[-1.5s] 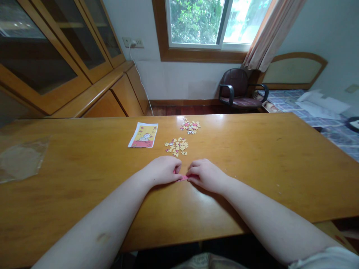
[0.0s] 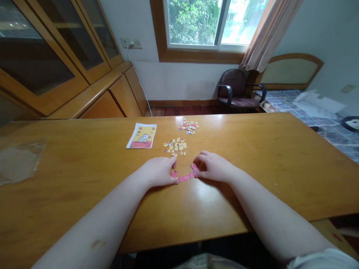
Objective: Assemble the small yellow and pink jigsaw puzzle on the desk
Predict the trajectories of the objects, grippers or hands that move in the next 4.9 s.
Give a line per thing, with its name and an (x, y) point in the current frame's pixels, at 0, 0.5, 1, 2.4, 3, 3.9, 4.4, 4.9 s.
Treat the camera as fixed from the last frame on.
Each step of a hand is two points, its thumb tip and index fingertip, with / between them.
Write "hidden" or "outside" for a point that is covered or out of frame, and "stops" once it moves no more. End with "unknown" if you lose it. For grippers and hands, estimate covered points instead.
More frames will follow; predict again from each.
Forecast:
pink assembled puzzle section: (186, 176) (186, 180) (186, 185) stops
left hand: (179, 181)/(174, 170) (178, 181)/(175, 173) (176, 188)/(175, 178) (169, 150)/(168, 143) (166, 147)/(165, 139) (158, 142)/(157, 142) (164, 148)/(168, 148) (163, 145)/(166, 144)
right hand: (196, 176)/(195, 165) (198, 180)/(197, 170) (198, 187)/(197, 176) (192, 178)/(197, 175) (190, 172)/(197, 172) (190, 170)/(196, 172) (195, 161)/(196, 161) (199, 143)/(198, 143)

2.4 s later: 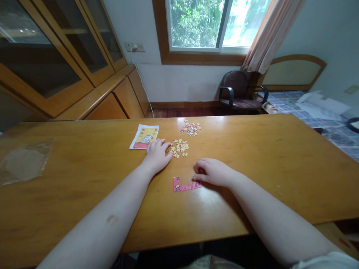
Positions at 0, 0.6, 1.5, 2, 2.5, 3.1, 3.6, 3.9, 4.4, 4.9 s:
left hand: (171, 151)/(170, 145) (168, 148)/(167, 140) (160, 143)/(159, 143) (166, 149)/(169, 149) (165, 146)/(168, 145) (162, 148)/(165, 146) (165, 150)/(167, 149) (167, 148)/(168, 148) (170, 147)/(170, 148) (172, 150)/(174, 147)
right hand: (193, 179)/(199, 176) (192, 173)/(198, 174) (192, 171)/(198, 173) (197, 162)/(198, 162) (201, 145)/(200, 144) (197, 143)/(194, 142) (194, 144)/(192, 144) stops

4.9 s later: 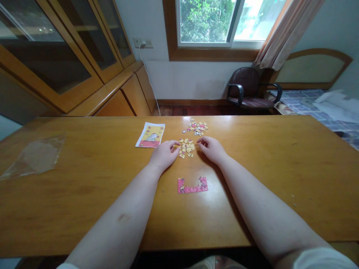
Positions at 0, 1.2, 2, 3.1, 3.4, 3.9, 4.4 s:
left hand: (179, 149)/(180, 146) (178, 149)/(180, 148) (177, 147)/(179, 145) (175, 147)/(174, 140) stops
right hand: (200, 145)/(197, 144) (194, 152)/(193, 149) (193, 153)/(194, 151) (200, 143)/(198, 143) (196, 146)/(193, 143) (191, 150)/(191, 141) (194, 148)/(191, 145)

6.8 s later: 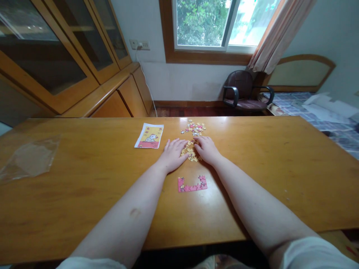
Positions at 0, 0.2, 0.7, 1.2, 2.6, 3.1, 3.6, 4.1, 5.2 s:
pile of yellow puzzle pieces: (190, 151) (191, 152) (194, 157) stops
left hand: (189, 154)/(189, 142) (190, 155)/(190, 143) (195, 162)/(196, 149) (179, 148)/(181, 148) (173, 146)/(176, 146) (171, 146)/(174, 144) (174, 147)/(178, 146) (181, 152)/(188, 151) (185, 155)/(189, 150)
right hand: (196, 144)/(193, 139) (194, 144)/(192, 141) (198, 144)/(194, 145) (197, 143)/(197, 143) (198, 144)/(194, 144) (200, 143)/(196, 143) (197, 145)/(192, 144) (197, 148)/(191, 151) (193, 149)/(194, 148)

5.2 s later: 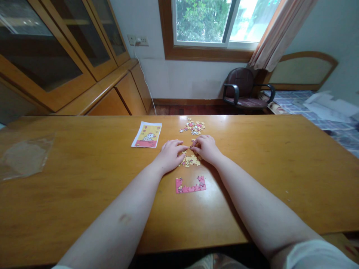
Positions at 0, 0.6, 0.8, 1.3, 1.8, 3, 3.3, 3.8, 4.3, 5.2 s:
right hand: (192, 148)/(193, 148) (197, 142)/(195, 143) (197, 142)/(195, 142) (196, 142)/(196, 147) (195, 140)/(195, 146) (194, 140)/(192, 142) (194, 140)/(192, 141) (195, 140)/(193, 141) stops

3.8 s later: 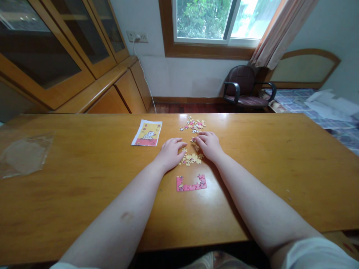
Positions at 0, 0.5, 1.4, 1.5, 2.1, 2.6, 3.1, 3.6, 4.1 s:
left hand: (185, 151)/(187, 146) (185, 151)/(186, 146) (186, 152)/(189, 150) (189, 158)/(192, 153) (191, 159)/(190, 156) (184, 148)/(184, 149) (179, 147)/(180, 148) (185, 151)/(187, 150) (184, 150)/(187, 150)
right hand: (196, 138)/(194, 139) (196, 138)/(193, 140) (196, 136)/(195, 145) (194, 138)/(194, 148) (193, 140)/(195, 151) (194, 140)/(195, 149) (188, 153)/(189, 153) (190, 148)/(191, 152) (194, 153)/(188, 155)

